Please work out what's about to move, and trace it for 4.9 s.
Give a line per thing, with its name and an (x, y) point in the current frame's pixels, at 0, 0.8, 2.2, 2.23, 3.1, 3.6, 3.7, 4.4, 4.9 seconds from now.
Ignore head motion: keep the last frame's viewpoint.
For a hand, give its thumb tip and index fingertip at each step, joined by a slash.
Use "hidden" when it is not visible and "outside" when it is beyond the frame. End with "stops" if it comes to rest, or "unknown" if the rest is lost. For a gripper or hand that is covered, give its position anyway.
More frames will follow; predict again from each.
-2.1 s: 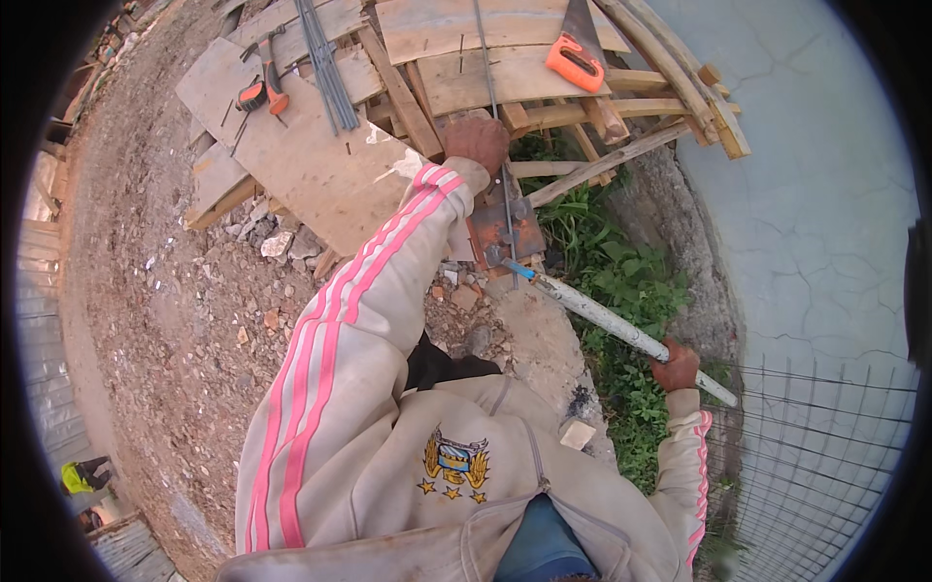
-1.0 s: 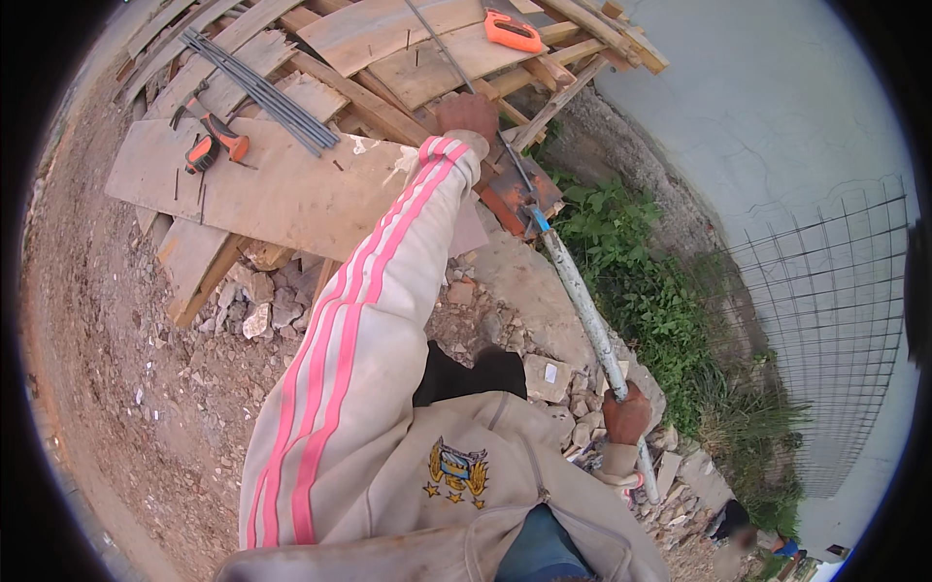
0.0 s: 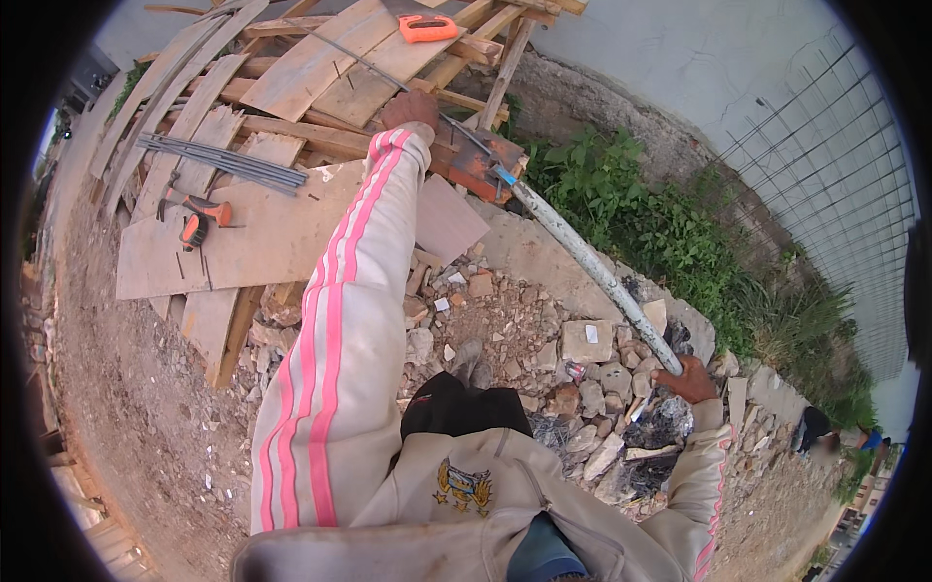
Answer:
white pipe bending lever with blue head: (609, 285) (595, 321) (427, 359) (423, 361) (536, 357) (718, 470) (739, 398) (565, 168) (596, 184)
thin steel rebar rod: (400, 86) (407, 85) (399, 80) (402, 82) (386, 78) hidden (151, 22) (352, 163) (456, 138)
left hand: (426, 95)/(420, 105) (434, 92)/(423, 97) (464, 133)/(474, 117) (464, 132)/(473, 116) (453, 110)/(471, 102) unknown
right hand: (654, 375)/(662, 368) (625, 469)/(637, 469) (306, 475)/(323, 484) (305, 474)/(323, 483) (382, 499)/(389, 505) (509, 455)/(537, 447) (522, 427)/(552, 425) (586, 303)/(613, 288) (612, 288)/(628, 293)

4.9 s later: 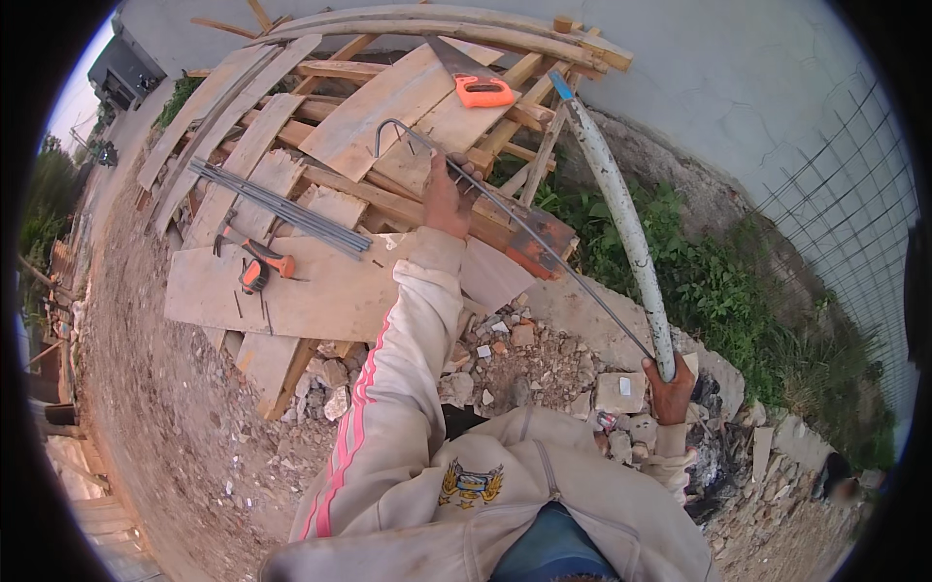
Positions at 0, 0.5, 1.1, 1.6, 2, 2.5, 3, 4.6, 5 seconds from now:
white pipe bending lever with blue head: (641, 262) (640, 255) (621, 242) (629, 242) (634, 245) (732, 236) (649, 247) (623, 262) (657, 255)
thin steel rebar rod: (517, 218) (562, 254) (561, 256) (555, 247) (571, 259) (580, 272) (578, 273) (554, 251) (568, 271)
left hand: (435, 151)/(459, 159) (410, 201)/(409, 198) (453, 170)/(414, 158) (471, 172)/(423, 156) (476, 173)/(424, 154) (471, 176)/(417, 153) (481, 190)/(422, 155) (489, 182)/(439, 148) (488, 183)/(438, 147)
right hand: (646, 360)/(660, 364) (656, 338)/(671, 337) (651, 334)/(668, 333) (652, 337)/(663, 338) (653, 337)/(662, 335) (724, 338)/(735, 336) (680, 318)/(688, 312) (636, 353)/(644, 353) (671, 334)/(682, 334)

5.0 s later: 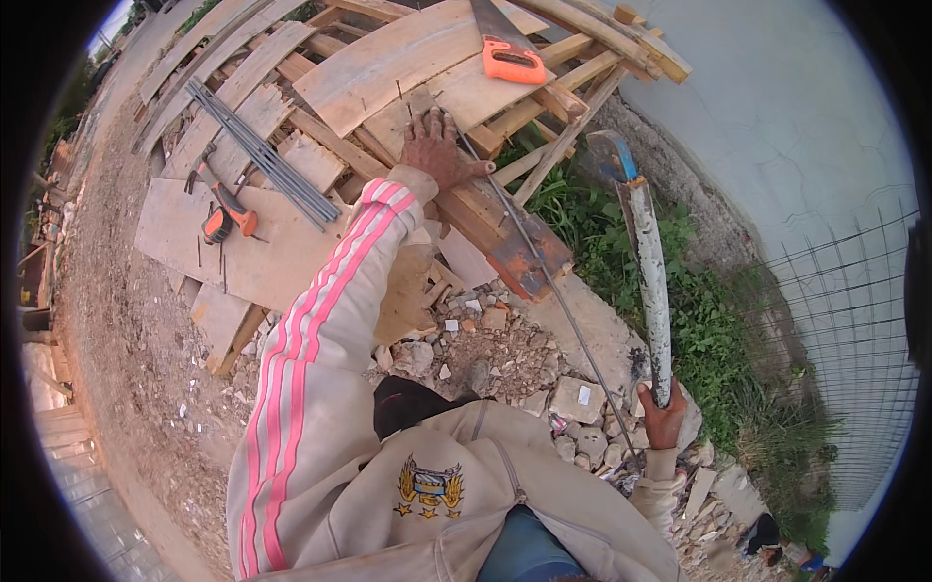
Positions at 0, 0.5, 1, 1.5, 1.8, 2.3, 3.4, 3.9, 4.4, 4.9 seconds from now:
white pipe bending lever with blue head: (654, 298) (655, 349) (665, 315) (657, 309) (660, 312) (654, 370) (575, 451) (542, 470) (523, 464) (519, 458)
thin steel rebar rod: (553, 288) (551, 291) (546, 291) (552, 303) (554, 302) (549, 325) (495, 332) (492, 316) (495, 304) (505, 292)
left hand: (490, 169)/(444, 114) (488, 178)/(442, 114) (483, 178)/(439, 116) (483, 177)/(445, 113) (488, 178)/(447, 112) (494, 175)/(450, 111) (497, 177)/(473, 113) (502, 177)/(480, 113) (496, 179)/(478, 118) (492, 177)/(471, 116)
right hand: (642, 387)/(653, 388) (686, 388)/(700, 382) (714, 327)/(721, 318) (709, 311)/(711, 296) (714, 322)/(716, 307) (684, 406)/(696, 395) (551, 487)/(568, 494) (517, 494)/(530, 505) (493, 492)/(511, 502) (487, 485)/(506, 486)

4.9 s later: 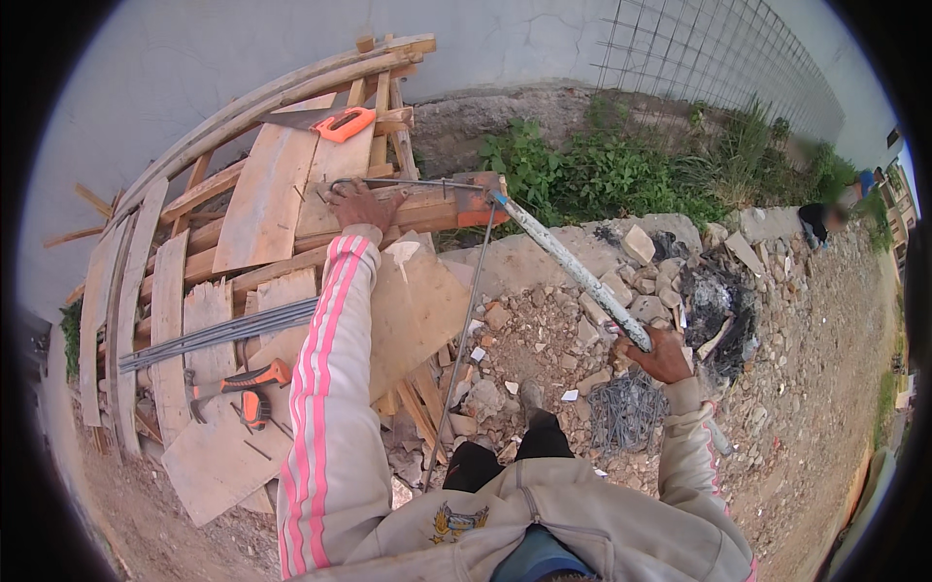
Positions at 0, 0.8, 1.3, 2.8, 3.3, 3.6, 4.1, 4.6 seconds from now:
white pipe bending lever with blue head: (617, 311) (602, 286) (516, 307) (614, 242) (568, 174) (559, 168) stops
thin steel rebar rod: (484, 250) (481, 245) (478, 285) (513, 205) (506, 191) (504, 191) stops
left hand: (401, 196)/(350, 179) (390, 200)/(347, 182) (389, 191)/(356, 191) (360, 312)/(350, 317) (423, 328)/(414, 335) (442, 331)/(435, 341) (411, 326)/(401, 339) (420, 328)/(411, 345)
right hand: (627, 349)/(637, 338) (624, 342)/(630, 326) (519, 361)/(526, 355) (587, 283)/(589, 286) (578, 203)/(587, 196) (576, 195)/(583, 186) (578, 210)/(585, 204) (576, 200)/(585, 195)

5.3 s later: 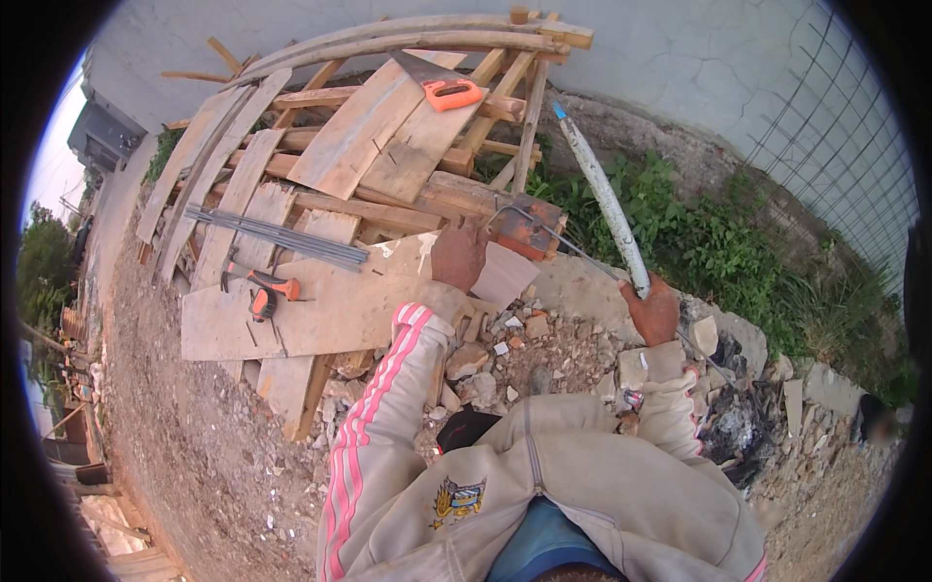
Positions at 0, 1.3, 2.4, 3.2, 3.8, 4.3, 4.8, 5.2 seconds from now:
white pipe bending lever with blue head: (626, 244) (684, 248) (667, 229) (676, 273) (679, 263) (673, 269) (685, 305) (673, 350)
left hand: (479, 235)/(472, 221) (494, 232)/(490, 224) (493, 231)/(490, 227) (494, 231)/(491, 231) (497, 226)/(493, 227) (497, 227)/(494, 227) (502, 217)/(498, 219) (513, 208)/(509, 209)
right hand: (623, 283)/(638, 279) (702, 257)/(707, 243) (692, 223)/(687, 209) (695, 287)/(699, 269) (695, 279)/(702, 264) (692, 287)/(698, 271) (688, 324)/(700, 308) (664, 366)/(681, 357)

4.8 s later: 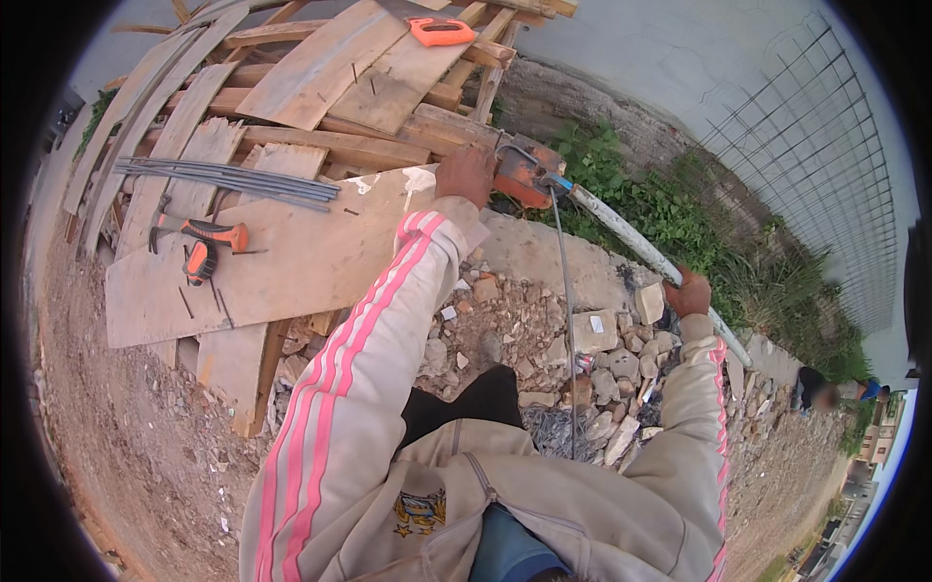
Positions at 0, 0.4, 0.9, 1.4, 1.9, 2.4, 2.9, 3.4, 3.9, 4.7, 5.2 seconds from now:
white pipe bending lever with blue head: (660, 262) (659, 303) (630, 330) (631, 318) (642, 314) (644, 315) (645, 322) (632, 341) (628, 346) (621, 341) (569, 353)
thin steel rebar rod: (545, 173) (551, 171) (547, 168) (537, 164) (505, 211) (531, 178) (537, 182) (536, 190) (529, 200) (530, 181) (541, 180)
left hand: (490, 158)/(482, 161) (500, 151)/(492, 153) (499, 147)/(492, 149) (491, 150)/(486, 142) (458, 286)/(432, 218) (443, 377)/(406, 299) (437, 374)/(411, 306) (420, 349)/(416, 299) (408, 328)/(420, 291) (420, 356)/(420, 306) (413, 320)/(410, 278)
right hand: (664, 281)/(675, 266) (650, 319)/(665, 310) (612, 338)/(637, 337) (627, 341)/(639, 334) (633, 330)/(651, 321) (634, 329)/(648, 323) (633, 334)/(644, 329) (611, 337)/(633, 338) (601, 335)/(627, 343) (600, 355)/(622, 352) (534, 371)/(542, 369)

